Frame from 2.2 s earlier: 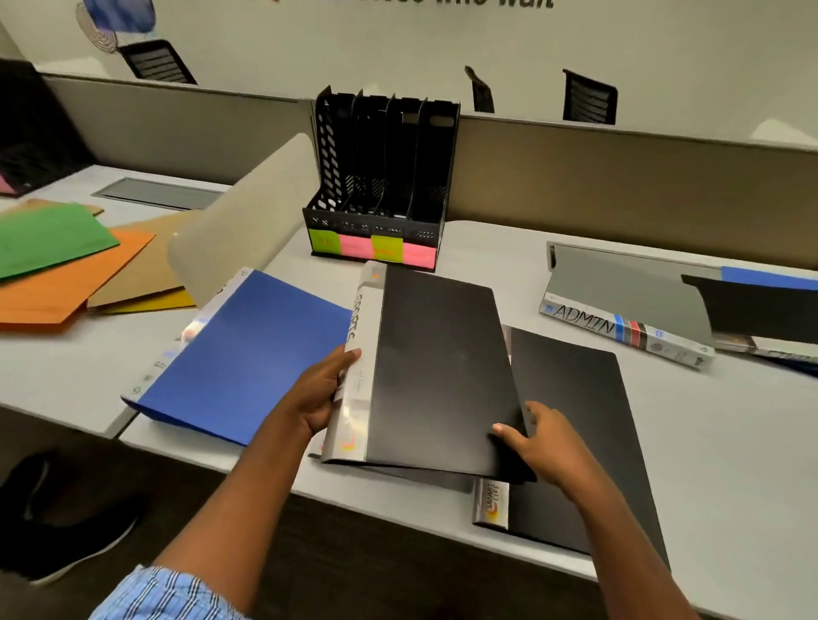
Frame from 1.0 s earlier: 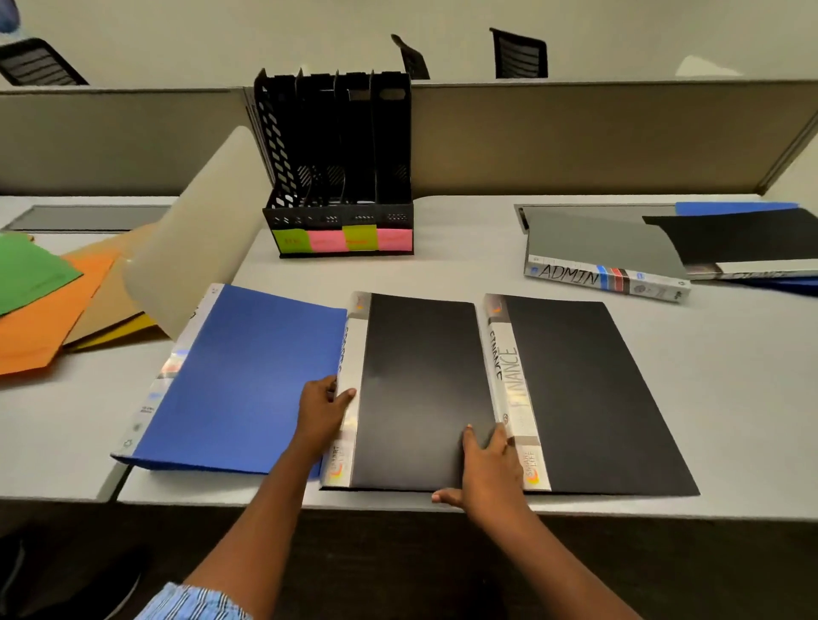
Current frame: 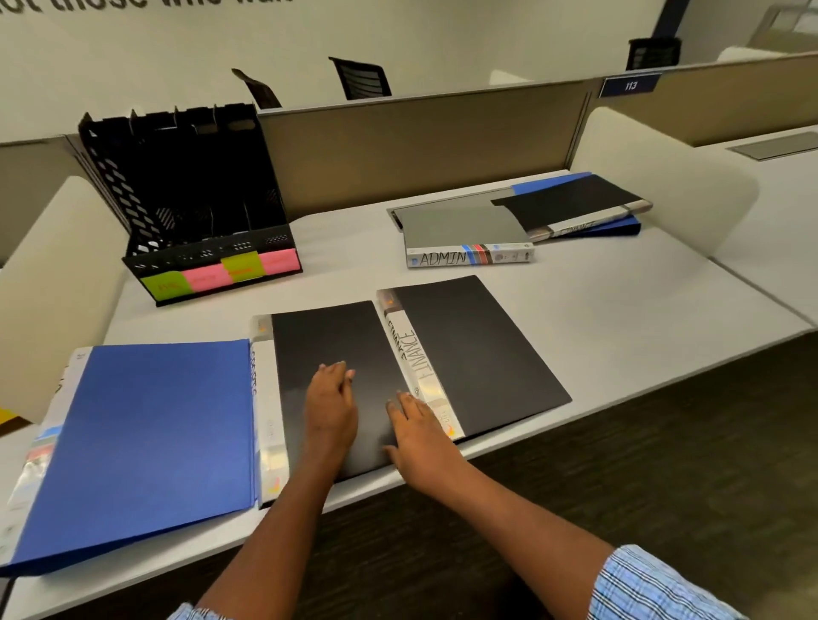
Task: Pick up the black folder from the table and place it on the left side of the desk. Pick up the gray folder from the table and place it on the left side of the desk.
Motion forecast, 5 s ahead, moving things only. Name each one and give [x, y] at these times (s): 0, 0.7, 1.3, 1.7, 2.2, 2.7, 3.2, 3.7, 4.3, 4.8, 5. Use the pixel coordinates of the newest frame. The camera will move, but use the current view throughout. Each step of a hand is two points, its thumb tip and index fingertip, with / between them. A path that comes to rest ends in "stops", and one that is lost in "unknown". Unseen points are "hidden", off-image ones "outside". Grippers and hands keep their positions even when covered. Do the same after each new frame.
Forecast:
gray folder labelled ADMIN: [463, 233] [463, 233] [463, 233] [463, 233] [464, 232] [473, 224] [532, 227] [559, 246] [580, 276] [579, 315] [578, 317]
left hand: [351, 375]/[351, 370] [517, 322]/[508, 321] [533, 276]/[515, 280] [495, 251]/[484, 257] [487, 252]/[485, 263] [496, 226]/[493, 245] [536, 240]/[536, 240] [612, 227]/[569, 231] [594, 270]/[561, 269] [563, 315]/[545, 312] [562, 315]/[541, 313]
right hand: [382, 440]/[391, 389] [535, 350]/[539, 318] [553, 309]/[559, 291] [534, 258]/[540, 263] [528, 236]/[524, 255] [519, 217]/[526, 219] [594, 212]/[589, 225] [619, 248]/[615, 253] [649, 274]/[660, 286] [653, 308]/[664, 326] [651, 310]/[669, 325]

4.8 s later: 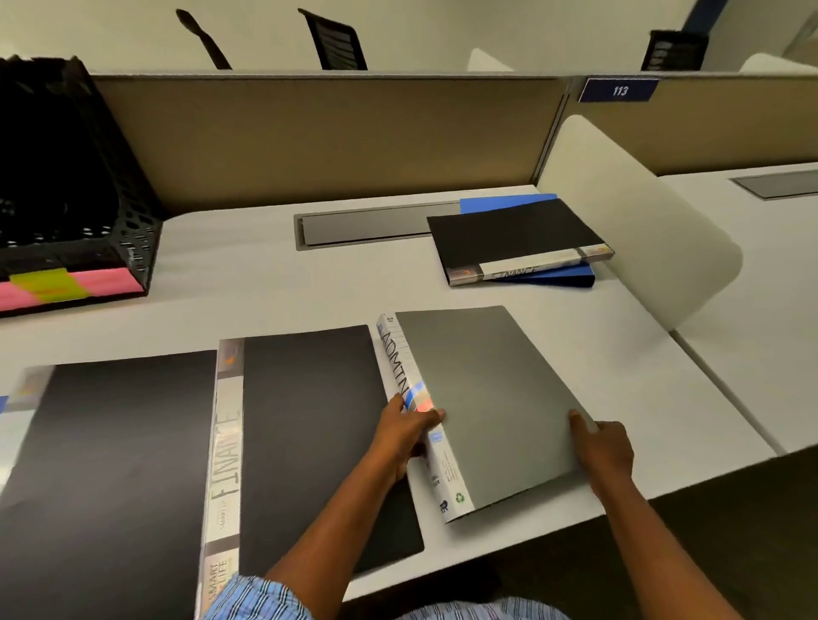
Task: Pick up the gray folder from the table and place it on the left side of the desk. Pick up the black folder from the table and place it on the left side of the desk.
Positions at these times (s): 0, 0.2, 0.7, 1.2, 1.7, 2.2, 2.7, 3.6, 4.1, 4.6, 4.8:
black folder labelled FINANCE: [515, 239] [515, 239] [515, 239] [515, 239] [515, 239] [515, 239] [522, 222] [440, 257] [379, 287] [401, 297] [401, 293]
left hand: [443, 414]/[428, 400] [443, 413]/[424, 400] [449, 413]/[407, 394] [490, 355]/[453, 334] [534, 293]/[533, 314] [523, 281]/[523, 300] [563, 239]/[543, 268] [486, 281]/[474, 276] [377, 327]/[370, 313] [373, 322]/[369, 304] [342, 316]/[344, 307]
right hand: [573, 409]/[587, 430] [570, 411]/[593, 431] [567, 421]/[594, 441] [582, 360]/[598, 368] [608, 278]/[617, 287] [601, 240]/[600, 257] [629, 217]/[622, 217] [561, 257]/[552, 264] [483, 302]/[518, 302] [501, 301]/[507, 320] [491, 307]/[493, 327]

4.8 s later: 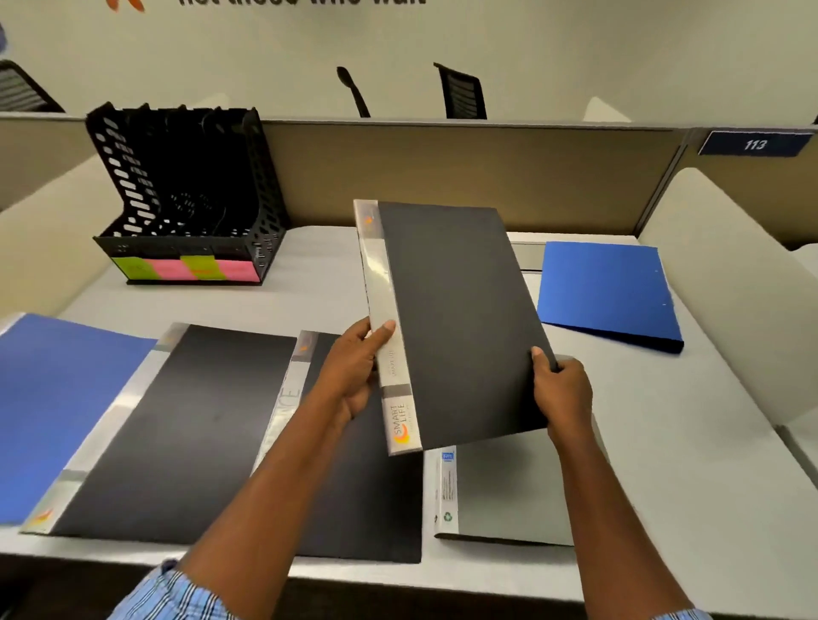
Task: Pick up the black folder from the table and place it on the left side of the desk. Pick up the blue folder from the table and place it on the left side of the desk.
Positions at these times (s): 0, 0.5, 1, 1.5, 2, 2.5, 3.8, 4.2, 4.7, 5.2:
black folder labelled FINANCE: [454, 320] [366, 379] [346, 424] [360, 429] [353, 434] [327, 406] stops
blue folder labelled ADMIN: [606, 291] [606, 291] [606, 291] [606, 291] [606, 291] [606, 291] [622, 282] [617, 281] [666, 240] [635, 258]
left hand: [387, 327]/[391, 320] [295, 371]/[298, 370] [266, 410]/[271, 417] [280, 417]/[283, 419] [279, 418]/[273, 404] [374, 370]/[377, 392] [612, 307]/[594, 312] [609, 299]/[586, 298] [635, 247]/[621, 258] [687, 232]/[630, 250]
right hand: [536, 348]/[538, 370] [432, 428]/[457, 426] [370, 475]/[410, 468] [373, 477]/[415, 466] [357, 474]/[401, 450] [404, 412]/[429, 394] [651, 324]/[675, 346] [646, 317]/[653, 330] [693, 279]/[723, 271] [673, 345]/[710, 328]

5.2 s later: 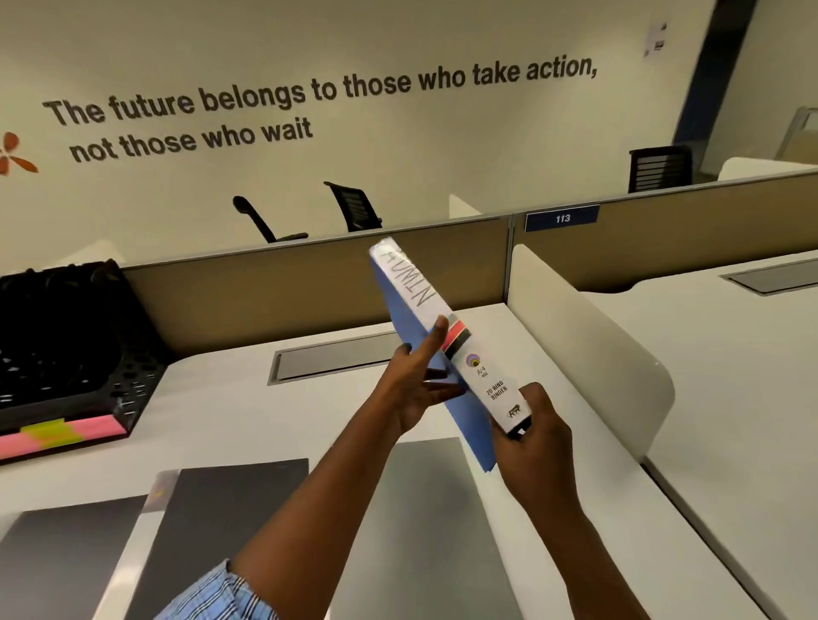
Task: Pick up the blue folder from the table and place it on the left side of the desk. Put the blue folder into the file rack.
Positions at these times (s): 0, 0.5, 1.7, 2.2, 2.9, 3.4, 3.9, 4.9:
blue folder labelled ADMIN: [445, 348] [416, 413] [398, 524] [394, 528] [411, 492] stops
left hand: [450, 328]/[439, 342] [415, 430]/[398, 415] [335, 545]/[322, 529] [332, 547]/[325, 535] [324, 565]/[296, 545] outside outside outside
right hand: [482, 427]/[504, 405] outside/[434, 505] [487, 559]/[504, 559] [471, 575]/[505, 563] [426, 592]/[453, 544] outside outside outside

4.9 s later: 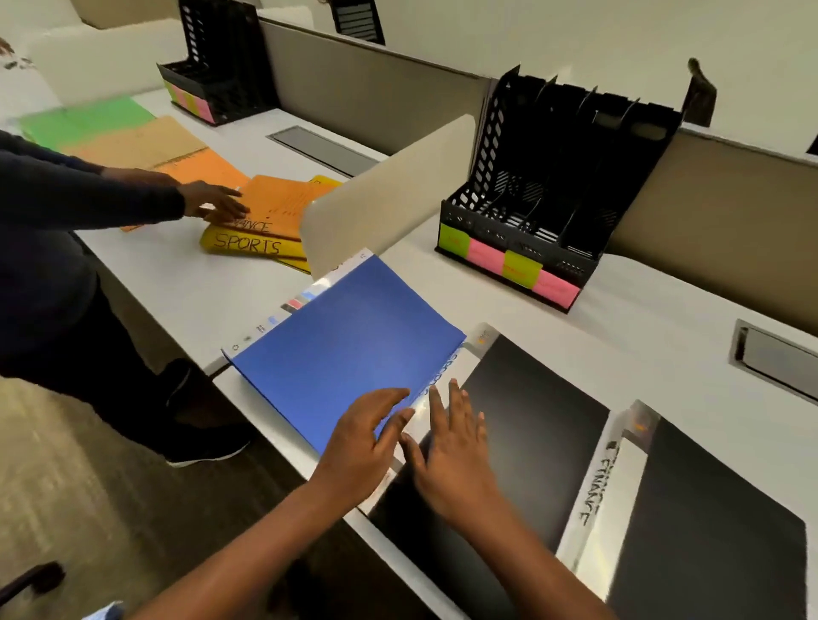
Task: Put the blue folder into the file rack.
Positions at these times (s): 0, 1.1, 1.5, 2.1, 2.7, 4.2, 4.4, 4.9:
blue folder labelled HR: [343, 348] [349, 353] [343, 352] [348, 322] [381, 154] [460, 74] [468, 76] [481, 83]
left hand: [411, 413]/[415, 390] [329, 305]/[318, 289] [327, 304]/[313, 296] [355, 275]/[353, 262] [368, 154]/[352, 146] [456, 40]/outside [466, 39]/outside [491, 33]/outside
right hand: [404, 428]/[434, 379] [341, 358]/[388, 345] [337, 343]/[387, 345] [361, 315]/[406, 313] [311, 263]/[383, 215] [453, 191]/[475, 144] [453, 190]/[478, 147] [457, 189]/[484, 153]

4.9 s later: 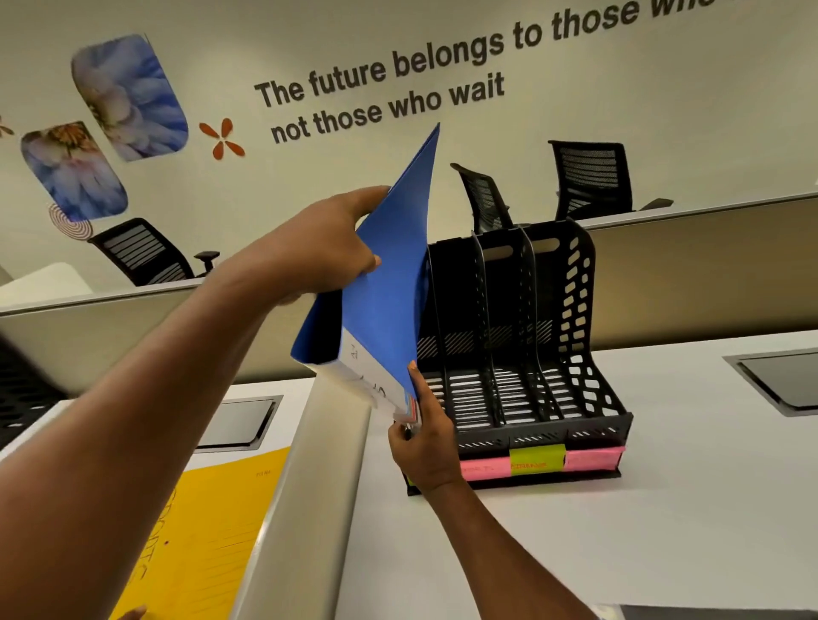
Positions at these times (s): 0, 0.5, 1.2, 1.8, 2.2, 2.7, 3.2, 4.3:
blue folder labelled HR: [373, 300] [370, 307] [380, 333] [387, 342] [397, 341] stops
left hand: [366, 251]/[395, 189] [360, 263]/[379, 224] [364, 297]/[369, 278] [366, 286]/[377, 289] [382, 278]/[385, 285] [379, 280]/[382, 283] [400, 261]/[388, 272] [372, 262]/[366, 290]
right hand: [404, 422]/[415, 364] [398, 427]/[403, 374] [372, 420]/[404, 386] [379, 423]/[409, 391] [386, 422]/[418, 393] [386, 427]/[419, 399] [393, 434]/[427, 405] [386, 431]/[421, 416]

